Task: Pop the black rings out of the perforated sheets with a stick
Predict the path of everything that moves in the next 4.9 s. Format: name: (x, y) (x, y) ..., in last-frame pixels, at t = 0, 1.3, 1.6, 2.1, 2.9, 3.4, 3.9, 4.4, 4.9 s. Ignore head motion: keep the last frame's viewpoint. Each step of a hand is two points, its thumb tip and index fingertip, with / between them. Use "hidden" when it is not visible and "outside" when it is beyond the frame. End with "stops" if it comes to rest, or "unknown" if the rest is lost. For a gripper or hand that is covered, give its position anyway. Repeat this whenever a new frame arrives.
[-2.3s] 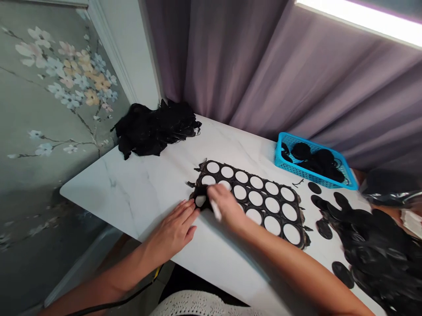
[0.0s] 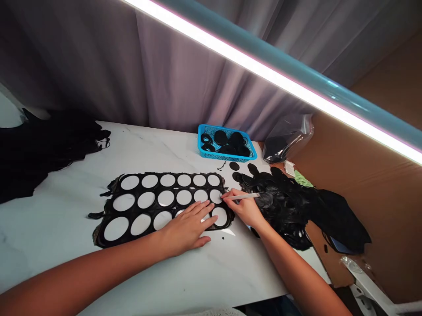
white stick tool: (243, 197) (249, 171) (246, 175) (234, 180) (230, 186) (222, 199) (246, 174) (233, 182) (229, 184)
bunch of thin black rings: hidden (226, 176) (222, 174) (214, 181) (213, 182) (214, 182) (224, 178) (216, 180) (216, 178)
left hand: (207, 240)/(217, 220) (210, 219)/(217, 203) (208, 214)/(215, 199) stops
right hand: (228, 197)/(228, 203) (230, 172)/(234, 176) (230, 172)/(235, 173) (217, 184)/(219, 185) (216, 188)/(217, 192) (216, 188)/(215, 192) (227, 174)/(231, 180) (216, 186)/(218, 188) (226, 178)/(223, 180)

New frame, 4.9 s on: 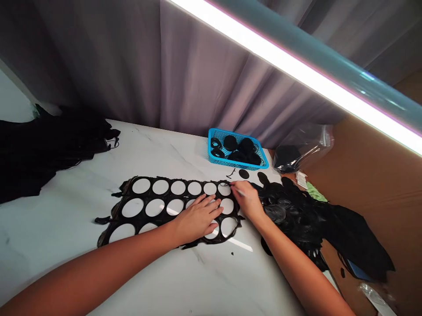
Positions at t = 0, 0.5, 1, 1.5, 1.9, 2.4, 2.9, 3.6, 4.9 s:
white stick tool: (240, 192) (252, 186) (251, 186) (250, 188) (250, 187) (252, 187) (288, 193) (232, 187) (250, 179)
bunch of thin black rings: (226, 184) (226, 198) (220, 200) (221, 202) (221, 203) (223, 202) (252, 192) (218, 186) (222, 184)
left hand: (217, 223)/(224, 210) (219, 205)/(221, 185) (215, 188)/(227, 194) (218, 198)/(226, 192) (217, 197)/(223, 190) (218, 197)/(221, 196) (239, 171)/(246, 170) (203, 218)/(209, 205) (206, 223)/(209, 209)
right hand: (236, 185)/(233, 187) (233, 191)/(241, 196) (233, 191)/(240, 195) (233, 192)/(240, 196) (233, 193)/(240, 197) (234, 193)/(241, 197) (273, 188)/(277, 194) (216, 192)/(219, 194) (231, 180)/(236, 185)

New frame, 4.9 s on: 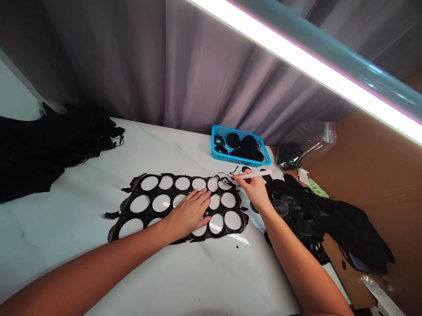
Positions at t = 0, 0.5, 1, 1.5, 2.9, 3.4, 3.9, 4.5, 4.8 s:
white stick tool: (254, 175) (252, 171) (257, 181) (262, 190) (260, 192) (264, 189) (234, 203) (228, 228) (264, 181)
bunch of thin black rings: (226, 180) (228, 178) (228, 195) (232, 206) (231, 206) (237, 192) (220, 201) (221, 202) (263, 171)
left hand: (211, 218)/(214, 204) (215, 203)/(221, 188) (222, 184)/(232, 192) (225, 205)/(228, 202) (228, 205)/(224, 207) (209, 217)/(215, 205) (211, 239)/(215, 213) stops
right hand: (235, 176)/(240, 181) (243, 169)/(245, 170) (232, 188)/(235, 192) (245, 195)/(251, 201) (247, 201)/(251, 205) (243, 190)/(248, 196) (216, 207)/(219, 212) (216, 214)/(212, 215) (256, 175)/(254, 179)

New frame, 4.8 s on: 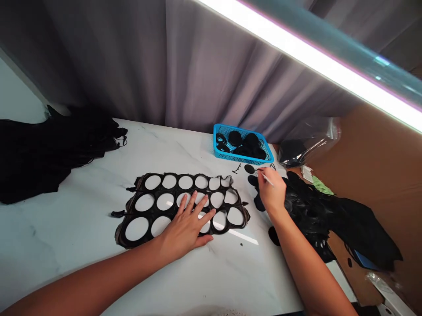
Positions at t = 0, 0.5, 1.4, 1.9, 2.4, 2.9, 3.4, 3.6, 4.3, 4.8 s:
white stick tool: (266, 178) (257, 209) (233, 250) (251, 205) (223, 229) (238, 204) (236, 191) (238, 199) (248, 181) (240, 182)
bunch of thin black rings: (265, 169) (232, 213) (220, 217) (228, 204) (207, 221) (224, 197) (214, 202) (220, 214) (222, 186) (218, 182)
left hand: (212, 236)/(215, 211) (208, 254)/(218, 233) (205, 253)/(217, 233) (198, 255)/(207, 233) (189, 257)/(200, 236) (186, 257)/(198, 236) (197, 249)/(206, 228) (198, 261)/(212, 236) (198, 268)/(212, 237) (199, 253)/(206, 224)
right hand: (259, 173)/(256, 177) (232, 214)/(234, 217) (229, 228)/(226, 230) (228, 209)/(232, 213) (203, 231)/(210, 239) (230, 203)/(228, 207) (218, 202)/(226, 203) (230, 210)/(233, 210) (233, 176)/(235, 175) (217, 185)/(223, 189)

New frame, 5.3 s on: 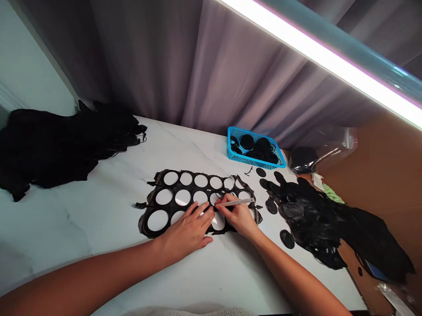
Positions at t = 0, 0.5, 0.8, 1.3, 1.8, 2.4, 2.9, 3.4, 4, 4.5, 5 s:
white stick tool: (237, 202) (235, 209) (251, 182) (254, 173) (236, 184) (232, 194) (287, 171) (216, 176) (215, 187) (248, 165) (241, 162)
bunch of thin black rings: (222, 195) (222, 197) (246, 170) (228, 180) (220, 183) (221, 179) (255, 173) (207, 178) (205, 181) (231, 166) (218, 168)
left hand: (214, 237)/(216, 217) (214, 236)/(217, 217) (213, 236)/(217, 218) (214, 215)/(219, 201) (213, 219)/(218, 202) (212, 218)/(220, 203) (208, 211)/(215, 197) (198, 208)/(201, 192) (199, 210)/(201, 193) (198, 210)/(200, 191) (193, 231)/(203, 211)
right hand: (218, 204)/(222, 211) (217, 209)/(218, 215) (243, 180)/(241, 185) (232, 174)/(238, 178) (219, 188)/(221, 191) (230, 182)/(229, 188) (260, 166)/(266, 170) (205, 180)/(212, 183) (202, 190)/(204, 195) (230, 164)/(234, 171) (223, 161)/(228, 164)

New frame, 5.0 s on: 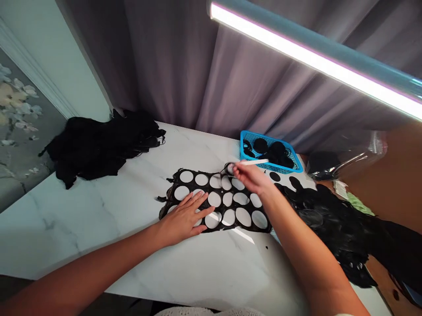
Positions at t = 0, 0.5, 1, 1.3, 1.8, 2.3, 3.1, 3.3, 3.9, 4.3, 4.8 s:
white stick tool: (253, 162) (240, 186) (233, 204) (228, 225) (260, 182) (232, 221) (265, 176) (235, 187) (211, 222) (222, 199) (213, 195)
bunch of thin black rings: (230, 169) (223, 188) (217, 198) (220, 196) (232, 184) (213, 217) (246, 177) (221, 191) (195, 219) (217, 183) (197, 199)
left hand: (205, 226)/(215, 208) (202, 225)/(213, 212) (201, 226)/(213, 211) (202, 227)/(213, 212) (200, 210)/(206, 200) (198, 249)/(210, 232) (195, 251)/(208, 234) (191, 250)/(198, 230) (187, 253)/(194, 234) (185, 253)/(193, 235) (195, 231)/(198, 212)
right hand: (235, 162)/(240, 165) (224, 190)/(230, 195) (216, 205)/(222, 211) (216, 210)/(218, 217) (240, 181)/(247, 188) (213, 227)/(221, 234) (246, 175)/(250, 182) (220, 192)/(227, 196) (196, 227)/(203, 233) (216, 196)/(215, 200) (199, 203)/(206, 206)

